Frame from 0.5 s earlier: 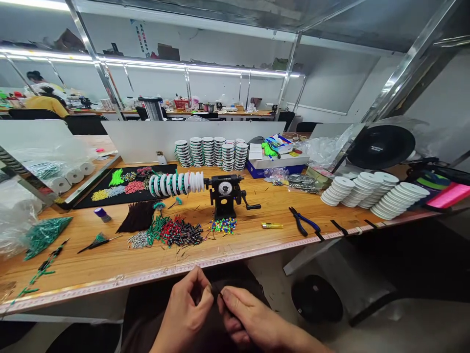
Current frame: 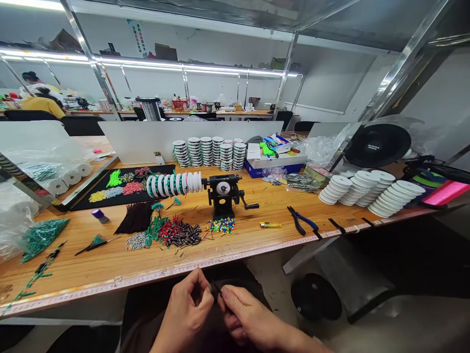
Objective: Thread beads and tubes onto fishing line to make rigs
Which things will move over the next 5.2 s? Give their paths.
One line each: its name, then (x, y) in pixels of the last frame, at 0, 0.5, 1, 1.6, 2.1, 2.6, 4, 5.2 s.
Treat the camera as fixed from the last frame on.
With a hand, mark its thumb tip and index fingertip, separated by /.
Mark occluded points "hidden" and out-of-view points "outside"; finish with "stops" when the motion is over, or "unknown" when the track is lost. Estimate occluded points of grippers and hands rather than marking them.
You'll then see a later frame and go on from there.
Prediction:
black thread snips: (217, 290) (278, 203) (280, 211) stops
thin black tube: hidden hidden hidden hidden (119, 222) (124, 240) (125, 219) (208, 299)
left hand: (207, 289)/(204, 298) (215, 280)/(214, 290) (208, 287)/(213, 291) (131, 227)/(125, 230) (125, 220)/(123, 234) (133, 236)/(128, 245) (135, 226)/(137, 228) (201, 296)/(199, 292)
right hand: (220, 289)/(222, 313) (279, 205)/(276, 203) (212, 284)/(207, 295) (209, 288)/(213, 300) (209, 283)/(213, 295) (187, 280)/(190, 289) (201, 265)/(203, 272) (215, 301)/(216, 313)

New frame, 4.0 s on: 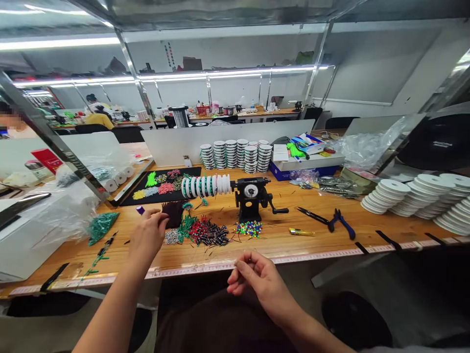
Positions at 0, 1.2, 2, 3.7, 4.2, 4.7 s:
thin black tube: (164, 214) (242, 298) (250, 300) (249, 299) (242, 293) (238, 293)
left hand: (173, 221)/(174, 222) (237, 293)/(233, 289) (241, 297)/(234, 288) (247, 297)/(239, 290) (242, 294)/(246, 301) (245, 298)/(243, 303)
right hand: (236, 263)/(236, 270) (248, 300)/(250, 313) (253, 302)/(253, 312) (249, 307)/(249, 311) (248, 301)/(247, 311) (248, 293)/(255, 311)

